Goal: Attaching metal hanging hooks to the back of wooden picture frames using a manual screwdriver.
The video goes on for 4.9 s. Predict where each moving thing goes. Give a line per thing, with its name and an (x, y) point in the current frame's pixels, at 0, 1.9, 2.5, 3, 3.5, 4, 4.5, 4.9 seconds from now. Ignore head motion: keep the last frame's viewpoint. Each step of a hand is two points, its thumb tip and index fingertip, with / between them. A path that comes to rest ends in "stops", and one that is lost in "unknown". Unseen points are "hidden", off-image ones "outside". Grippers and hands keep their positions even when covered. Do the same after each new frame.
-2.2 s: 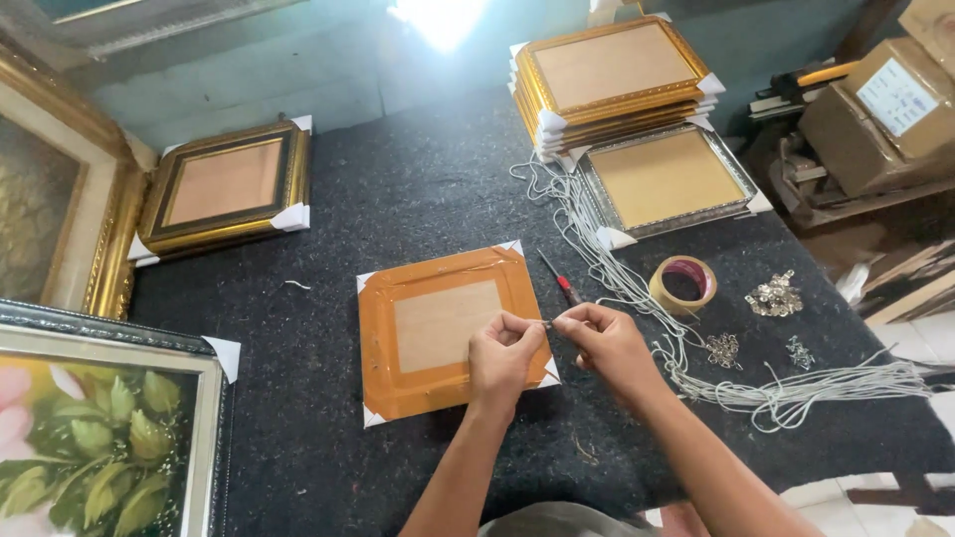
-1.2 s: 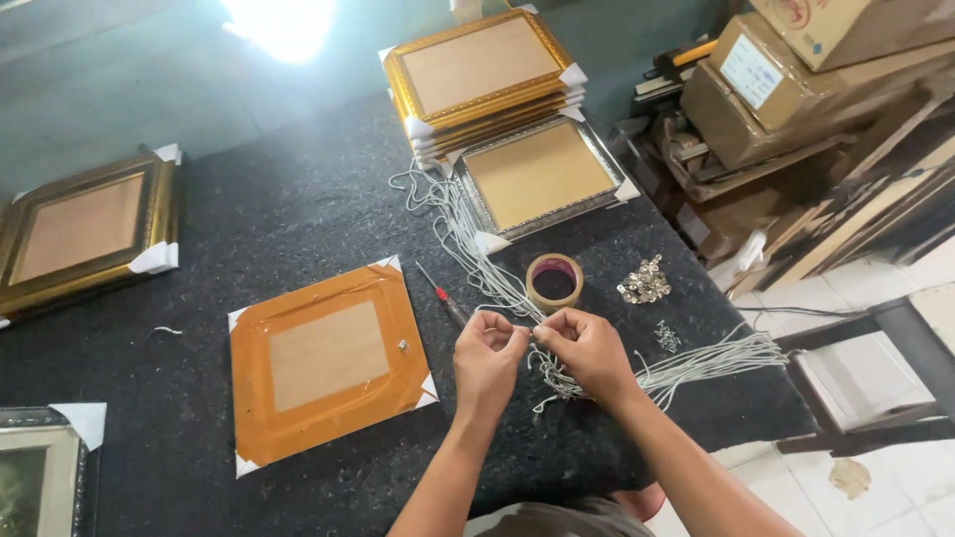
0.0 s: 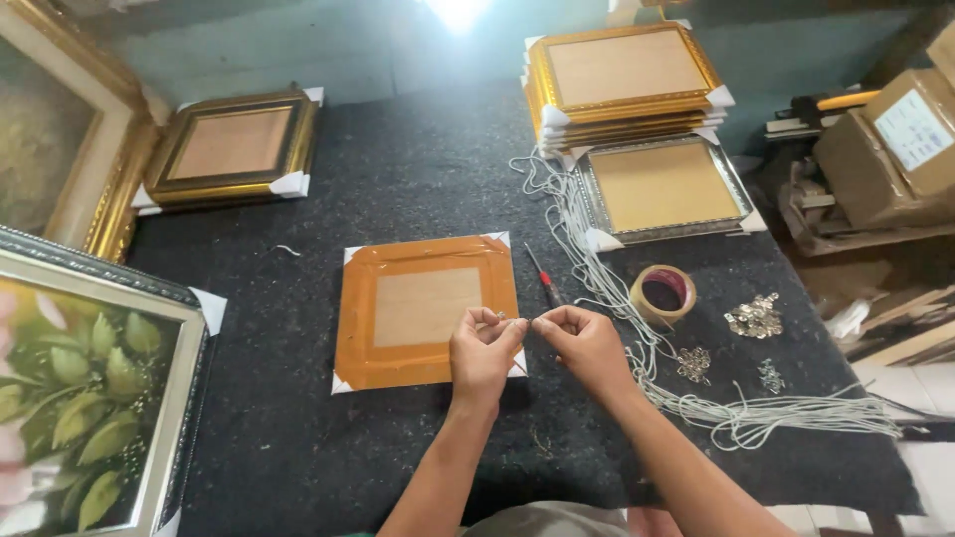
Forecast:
small metal D-ring hanging hook: (530, 322) hidden hidden hidden (426, 305) (448, 337) stops
left hand: (524, 323)/(499, 321) (230, 166)/(231, 168) (230, 161)/(232, 164) (276, 190)/(280, 193) (421, 301)/(420, 297) (441, 334)/(429, 327) stops

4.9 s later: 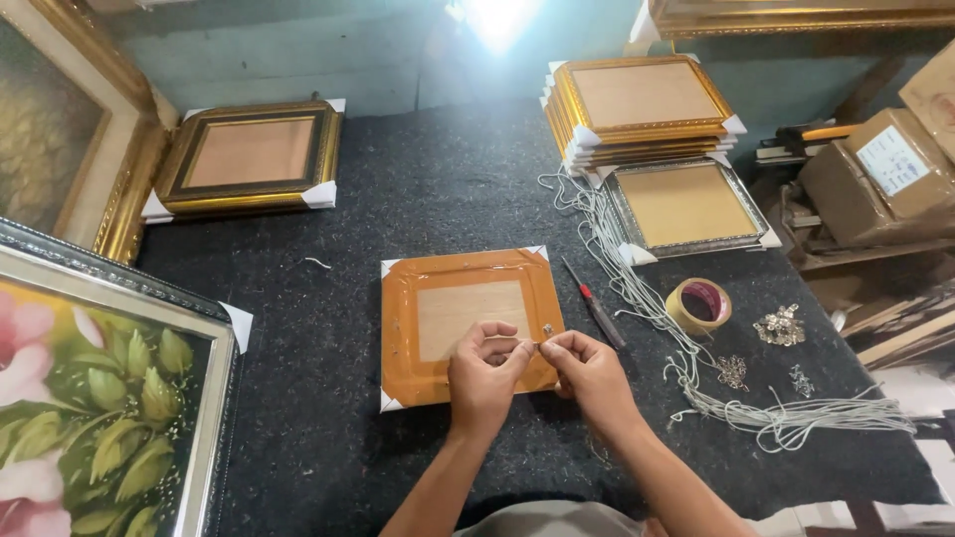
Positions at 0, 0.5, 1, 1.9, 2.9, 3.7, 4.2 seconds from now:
right hand: (545, 345)/(549, 361) (544, 348)/(544, 358) (533, 358)/(530, 349) (539, 365)/(531, 350) (536, 345)/(546, 369) (541, 351)/(534, 350) (541, 354)/(541, 351)

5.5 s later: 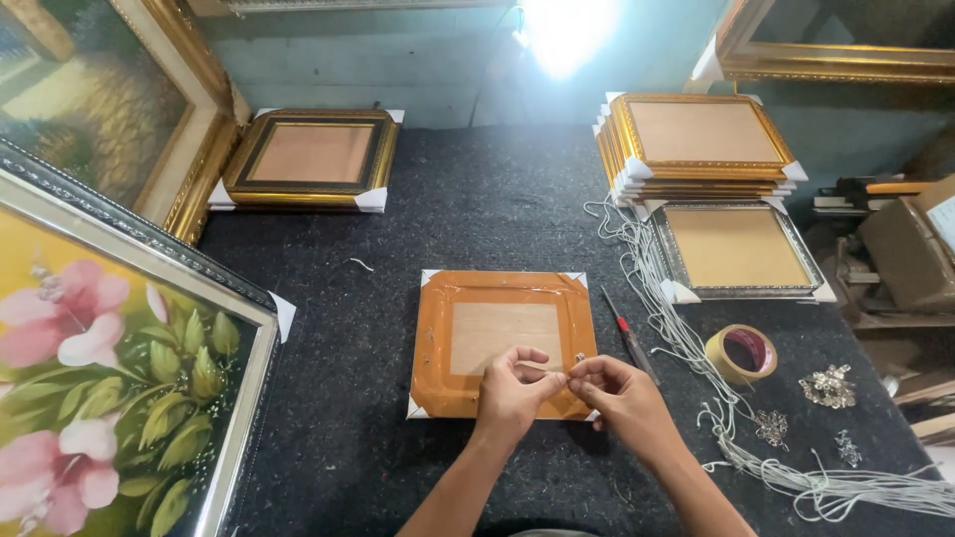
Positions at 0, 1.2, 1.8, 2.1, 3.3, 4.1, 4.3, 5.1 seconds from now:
small metal D-ring hanging hook: (569, 379) (570, 378) (580, 346) (592, 341) (583, 324) (587, 327) (591, 333) (599, 336)
left hand: (564, 377)/(547, 364) (564, 372)/(546, 365) (572, 345)/(553, 327) (588, 334)/(564, 321) (573, 316)/(551, 304) (580, 317)/(554, 308) (585, 321)/(561, 313) (586, 325)/(563, 316)
right hand: (570, 383)/(568, 378) (572, 387)/(570, 373) (578, 359)/(585, 339) (591, 356)/(592, 345) (597, 333)/(597, 324) (594, 338)/(590, 324) (592, 343)/(595, 328) (601, 347)/(605, 334)

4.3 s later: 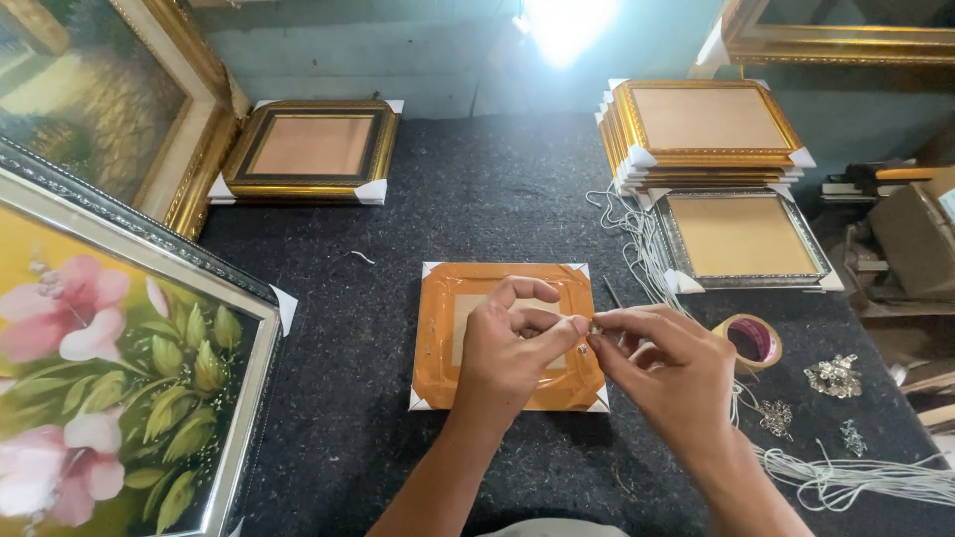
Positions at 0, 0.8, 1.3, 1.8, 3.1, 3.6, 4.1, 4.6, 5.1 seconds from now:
small metal D-ring hanging hook: (591, 327) (600, 330) (593, 317) (487, 367) (441, 523) (454, 472) (556, 356) (620, 307) (619, 276)
tiny metal screw: hidden hidden hidden hidden hidden (464, 458) (571, 363) hidden hidden
left hand: (585, 315)/(561, 307) (586, 319)/(563, 310) (581, 316)/(556, 303) (483, 367)/(460, 363) (437, 530)/(416, 531) (446, 477)/(421, 474) (548, 356)/(515, 342) (613, 305)/(581, 285) (609, 269)/(579, 252)
right hand: (593, 337)/(595, 322) (601, 341)/(606, 328) (592, 329)/(603, 320) (543, 377)/(540, 355) outside (481, 464)/(468, 451) (578, 373)/(574, 339) (627, 306)/(626, 289) (629, 277)/(628, 264)

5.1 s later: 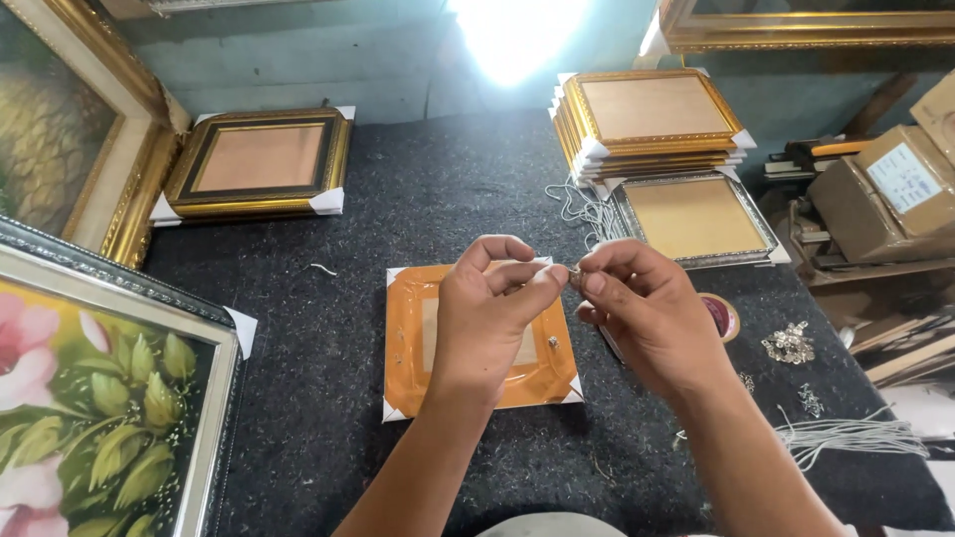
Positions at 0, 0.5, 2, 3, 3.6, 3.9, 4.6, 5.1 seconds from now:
small metal D-ring hanging hook: (575, 277) (586, 272) (587, 275) (591, 289) (588, 292) (597, 305) (590, 311) (569, 317)
tiny metal screw: hidden hidden (591, 272) hidden hidden hidden (583, 304) hidden
left hand: (563, 272)/(533, 256) (572, 267)/(532, 254) (575, 278)/(532, 261) (576, 289)/(540, 252) (581, 289)/(544, 254) (586, 300)/(548, 262) (572, 308)/(548, 260) (552, 311)/(519, 267)
right hand: (585, 277)/(583, 264) (596, 274)/(592, 260) (599, 276)/(600, 263) (605, 286)/(603, 274) (589, 306)/(587, 279) (578, 324)/(587, 278) (570, 319)/(583, 303) (577, 319)/(560, 304)

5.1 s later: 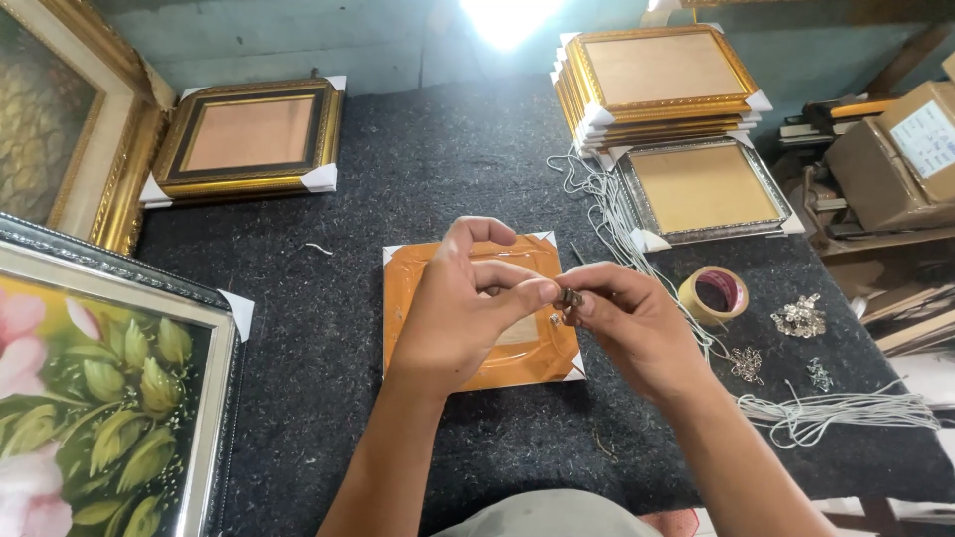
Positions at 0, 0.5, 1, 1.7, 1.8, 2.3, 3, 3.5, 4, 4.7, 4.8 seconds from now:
small metal D-ring hanging hook: (569, 298) (575, 297) (570, 300) (580, 305) (583, 307) (588, 313) (595, 318) (584, 320) (599, 320) stops
left hand: (550, 294)/(515, 246) (559, 287)/(525, 240) (553, 296)/(526, 249) (570, 295)/(536, 254) (570, 298)/(538, 256) (574, 301)/(535, 262) (585, 309)/(550, 266) (601, 335)/(564, 273) (585, 326)/(550, 273) (586, 317)/(559, 280) (586, 322)/(558, 287)
right hand: (578, 300)/(560, 284) (577, 294)/(568, 294) (577, 298)/(564, 302) (586, 305)/(574, 306) (590, 306)/(578, 309) (592, 312)/(583, 311) (603, 316)/(588, 324) (593, 313)/(597, 326) (609, 320)/(606, 327) (608, 317)/(611, 328) (610, 325)/(599, 315)

